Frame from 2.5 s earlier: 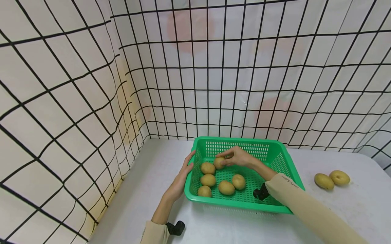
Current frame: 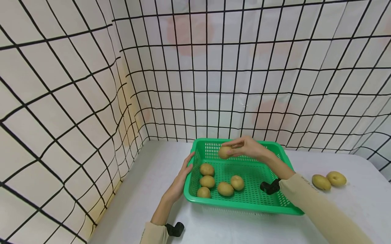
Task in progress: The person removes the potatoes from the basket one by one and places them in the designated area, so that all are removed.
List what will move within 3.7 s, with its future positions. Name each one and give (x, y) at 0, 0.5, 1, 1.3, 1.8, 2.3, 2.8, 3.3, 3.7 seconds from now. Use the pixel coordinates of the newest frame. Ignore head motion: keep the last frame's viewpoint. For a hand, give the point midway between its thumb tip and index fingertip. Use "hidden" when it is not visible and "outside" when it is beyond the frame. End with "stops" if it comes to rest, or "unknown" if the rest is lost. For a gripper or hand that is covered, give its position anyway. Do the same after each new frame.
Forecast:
large oblong brown potato: (225, 152) (236, 149) (249, 148) (259, 147) (272, 148) (289, 152) (304, 158) (318, 166) (333, 172)
right hand: (227, 149) (239, 147) (253, 144) (263, 144) (277, 144) (294, 147) (309, 153) (322, 162) (335, 165)

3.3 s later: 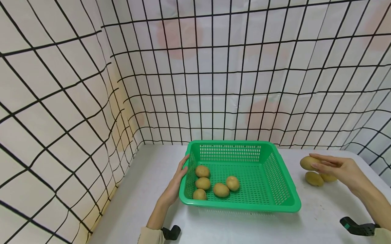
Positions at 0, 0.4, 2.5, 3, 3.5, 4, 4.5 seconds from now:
large oblong brown potato: (310, 163) (324, 168) hidden (357, 192) stops
right hand: (313, 159) (326, 162) unknown

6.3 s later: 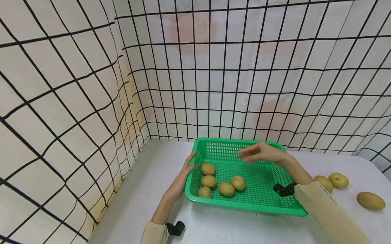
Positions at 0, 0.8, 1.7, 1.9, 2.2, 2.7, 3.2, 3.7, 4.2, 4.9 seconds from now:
round yellow potato: (238, 183) (238, 183) (238, 183) (239, 184) (238, 183) (238, 184) (239, 184) (239, 179) (239, 179) (238, 170)
right hand: (244, 157) (243, 170) (240, 179) (240, 180) (239, 181) (239, 182) (240, 181) (239, 177) (239, 178) (239, 168)

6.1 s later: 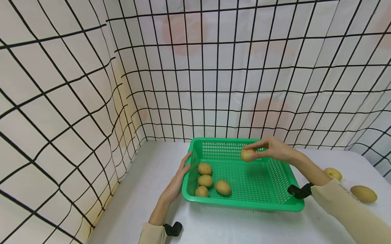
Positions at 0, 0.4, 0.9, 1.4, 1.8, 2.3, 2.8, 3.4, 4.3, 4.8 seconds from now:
round yellow potato: (248, 155) (260, 156) (287, 158) (307, 163) (320, 173) (330, 183) (334, 190) (335, 195) stops
right hand: (250, 153) (262, 153) (290, 153) (309, 158) (319, 168) (332, 179) (335, 183) (335, 190) (342, 183) (332, 168)

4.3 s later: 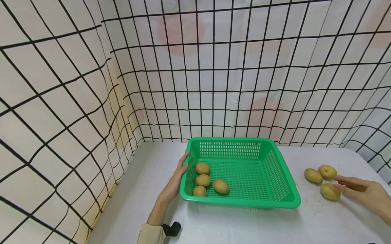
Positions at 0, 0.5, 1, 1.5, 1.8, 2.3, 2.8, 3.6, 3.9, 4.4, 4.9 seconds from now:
right hand: (337, 180) (327, 165) (304, 153) (280, 144) (269, 140) (250, 140) (236, 141) (219, 148) (215, 151) (210, 154) (208, 157)

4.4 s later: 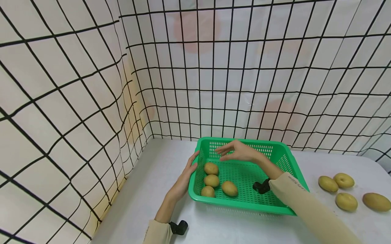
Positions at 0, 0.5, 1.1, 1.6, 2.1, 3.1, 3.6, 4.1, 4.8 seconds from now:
small oval tan potato: (211, 169) (211, 169) (211, 169) (211, 169) (211, 169) (213, 169) (215, 168) (216, 164) (221, 158)
right hand: (220, 155) (218, 158) (214, 164) (214, 166) (212, 167) (214, 168) (216, 167) (217, 163) (222, 156)

